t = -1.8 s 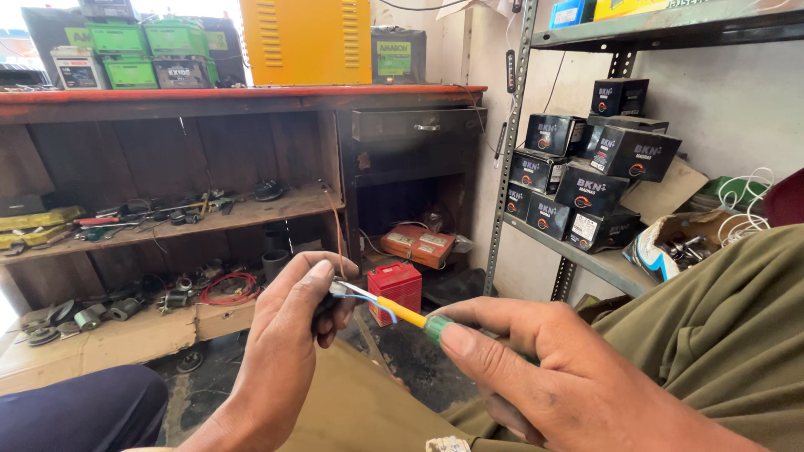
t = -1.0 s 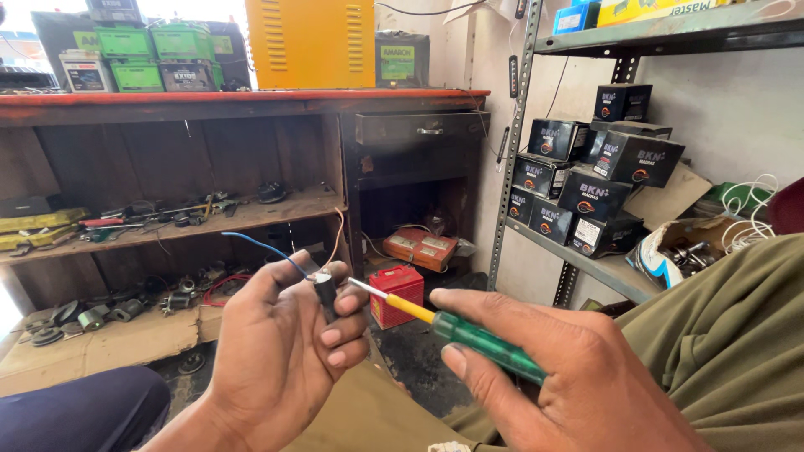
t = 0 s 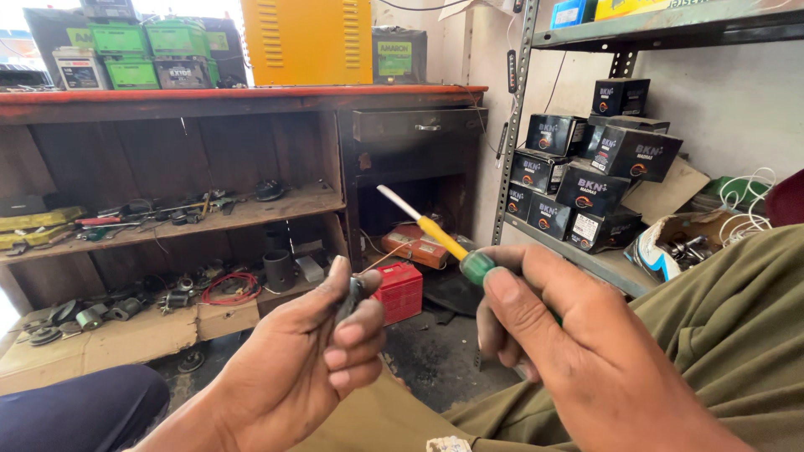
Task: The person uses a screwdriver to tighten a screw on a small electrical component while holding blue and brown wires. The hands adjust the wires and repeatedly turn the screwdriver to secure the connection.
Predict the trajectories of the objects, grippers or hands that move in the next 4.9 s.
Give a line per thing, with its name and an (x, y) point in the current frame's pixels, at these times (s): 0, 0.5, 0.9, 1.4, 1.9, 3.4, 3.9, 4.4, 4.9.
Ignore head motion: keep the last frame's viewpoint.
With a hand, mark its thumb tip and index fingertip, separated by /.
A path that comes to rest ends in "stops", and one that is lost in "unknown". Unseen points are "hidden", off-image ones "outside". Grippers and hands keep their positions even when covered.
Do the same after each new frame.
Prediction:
green and yellow screwdriver: (465, 256) (481, 324) (485, 313) (500, 309) (477, 305) (445, 339) (455, 339) (455, 331) (453, 340)
small black component with blue and brown wires: (350, 299) (399, 341) (411, 332) (413, 338) (342, 298) (346, 315) (355, 315) (371, 303) (358, 315)
left hand: (333, 263)/(374, 292) (386, 294)/(450, 306) (393, 293)/(447, 301) (394, 292)/(442, 302) (332, 256)/(353, 297) (339, 265)/(363, 295) (355, 271)/(375, 296) (368, 270)/(386, 301) (353, 272)/(376, 303)
right hand: (499, 288)/(480, 289) (456, 356)/(438, 300) (449, 353)/(417, 311) (460, 352)/(439, 327) (451, 330)/(450, 286) (453, 357)/(449, 333) (467, 357)/(444, 330) (462, 357)/(433, 311) (455, 360)/(442, 323)

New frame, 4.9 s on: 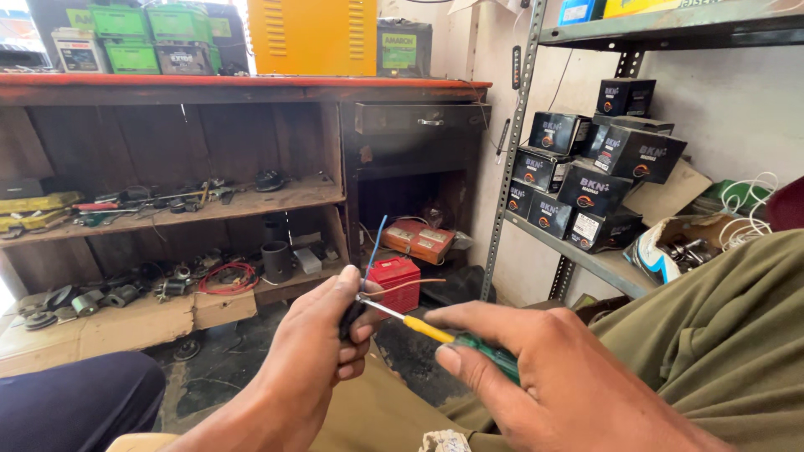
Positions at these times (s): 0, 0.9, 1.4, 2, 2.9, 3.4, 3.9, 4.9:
green and yellow screwdriver: (450, 339) (440, 316) (439, 322) (441, 322) (441, 319) (439, 335) (455, 331) (449, 342)
small black component with blue and brown wires: (353, 311) (342, 309) (349, 291) (341, 277) (344, 285) (353, 291) (376, 294) (374, 299)
left hand: (349, 267)/(372, 300) (344, 283)/(359, 292) (339, 265)/(351, 285) (320, 250)/(340, 279) (322, 250)/(366, 260) (330, 249)/(365, 268) (348, 255)/(380, 274) (345, 260)/(376, 279)
right hand: (451, 359)/(439, 321) (463, 349)/(447, 300) (459, 354)/(450, 308) (461, 352)/(460, 309) (462, 335)/(449, 305) (454, 364)/(444, 316) (461, 358)/(441, 315) (452, 361)/(439, 328)

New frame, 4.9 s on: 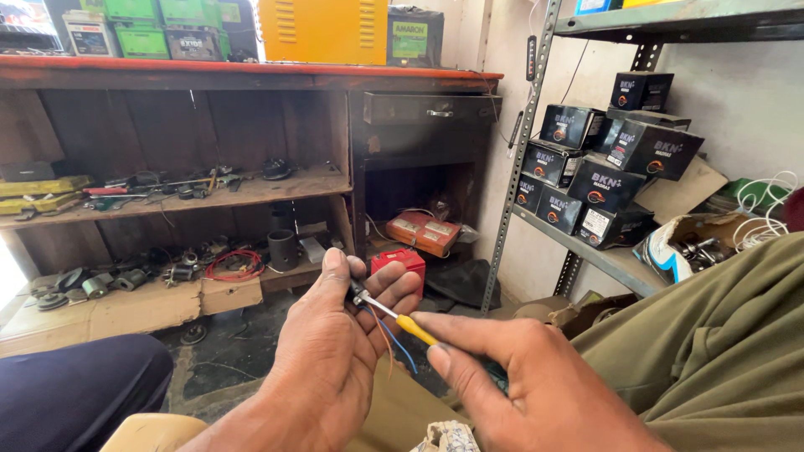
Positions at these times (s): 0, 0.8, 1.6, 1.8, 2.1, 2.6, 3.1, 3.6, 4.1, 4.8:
green and yellow screwdriver: (435, 342) (422, 360) (430, 343) (449, 323) (475, 306) (475, 306) (455, 308) (448, 331) (439, 358) (441, 362)
small black component with blue and brown wires: (356, 291) (343, 300) (344, 291) (355, 284) (382, 275) (370, 261) (365, 269) (348, 289) stops
left hand: (325, 248)/(359, 270) (313, 254)/(347, 280) (311, 252)/(352, 271) (322, 244)/(364, 264) (348, 238)/(402, 243) (333, 226)/(388, 221) (335, 230)/(372, 243) (327, 247)/(371, 243) (323, 247)/(364, 250) (322, 243)/(363, 250)
right hand: (436, 363)/(425, 325) (423, 379)/(408, 334) (431, 360)/(429, 335) (454, 334)/(453, 336) (467, 321)/(461, 318) (456, 324)/(450, 302) (445, 329)/(430, 296) (444, 346)/(422, 329) (442, 375)/(426, 372) (449, 363)/(436, 402)

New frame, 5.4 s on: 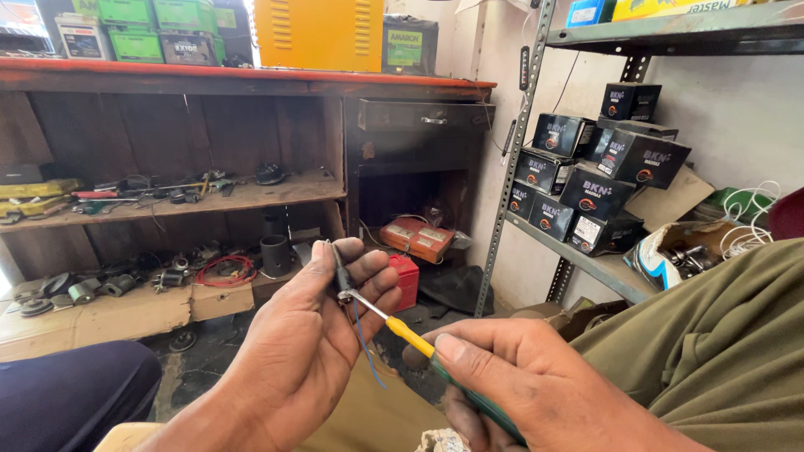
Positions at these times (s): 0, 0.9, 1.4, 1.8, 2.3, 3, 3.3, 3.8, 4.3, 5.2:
green and yellow screwdriver: (431, 353) (409, 347) (409, 352) (412, 345) (418, 343) (408, 345) (403, 343) (416, 345) (417, 335) (409, 338)
small black component with blue and brown wires: (342, 284) (332, 298) (331, 293) (334, 285) (337, 289) (330, 291) stops
left hand: (314, 236)/(358, 253) (309, 258)/(336, 271) (308, 254)/(334, 267) (304, 244)/(337, 263) stops
right hand: (440, 350)/(423, 384) (408, 358)/(399, 354) (411, 375)/(406, 340) (414, 361)/(410, 332) (419, 351)/(415, 387) (409, 370)/(400, 340) (411, 378)/(411, 328) (411, 356)/(420, 330) (436, 376)/(420, 322) (404, 348)/(401, 322)

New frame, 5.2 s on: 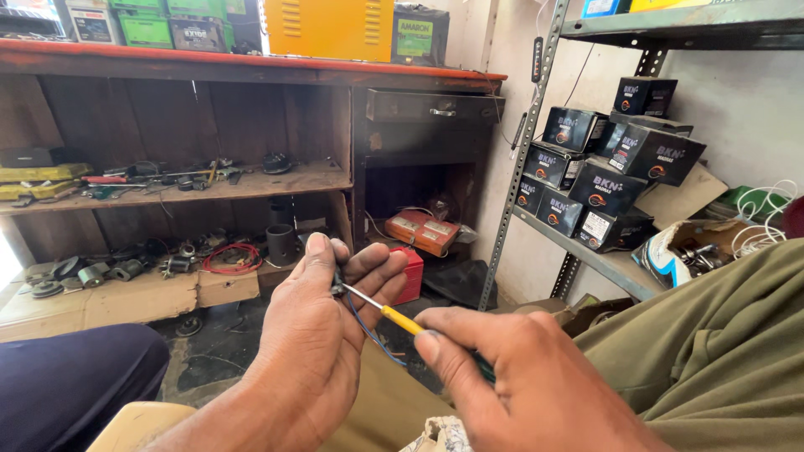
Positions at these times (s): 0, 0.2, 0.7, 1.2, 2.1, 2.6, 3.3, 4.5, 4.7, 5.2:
green and yellow screwdriver: (421, 331) (421, 330) (428, 325) (436, 330) (435, 330) (423, 338) (401, 326) (430, 318) stops
small black component with blue and brown wires: (337, 281) (337, 285) (339, 269) (342, 269) (343, 277) (341, 282) (342, 280) (345, 259) stops
left hand: (311, 230)/(345, 254) (309, 238)/(344, 261) (305, 226)/(342, 247) (309, 223)/(348, 245) (316, 235)/(353, 257) (316, 238)/(348, 260) (316, 235)/(348, 258) (317, 211)/(352, 237) (321, 209)/(358, 231) (317, 216)/(352, 242)
right hand: (416, 342)/(412, 314) (419, 340)/(419, 319) (425, 354)/(426, 304) (438, 353)/(434, 313) (430, 354)/(416, 333) (428, 370)/(419, 327) (426, 370)/(420, 312) (430, 333)/(411, 322) (439, 337)/(425, 327) (429, 331)/(403, 329)

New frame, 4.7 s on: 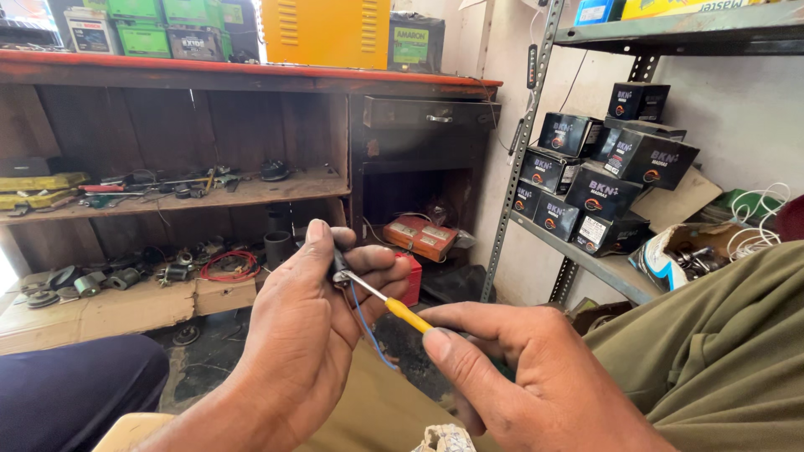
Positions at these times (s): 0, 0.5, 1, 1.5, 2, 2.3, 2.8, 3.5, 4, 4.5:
green and yellow screwdriver: (428, 330) (424, 332) (420, 346) (398, 338) (392, 338) (392, 336) (462, 328) (487, 328) (488, 312) (464, 306)
small black component with blue and brown wires: (339, 269) (337, 275) (338, 287) (345, 292) (345, 290) (344, 286) (345, 276) (426, 291) (404, 272) (342, 245)
left hand: (310, 219)/(350, 241) (307, 226)/(344, 253) (316, 242)/(346, 266) (317, 236)/(351, 267) (315, 236)/(352, 267) (315, 235)/(352, 264) (312, 237)/(359, 247) (388, 242)/(441, 243) (370, 224)/(412, 236) (320, 198)/(370, 206)
right hand: (436, 351)/(422, 341) (425, 347)/(398, 343) (410, 368)/(403, 322) (418, 383)/(412, 319) (435, 411)/(414, 324) (426, 408)/(416, 321) (449, 341)/(450, 324) (431, 335)/(438, 296) (448, 331)/(448, 299) (451, 327)/(447, 280)

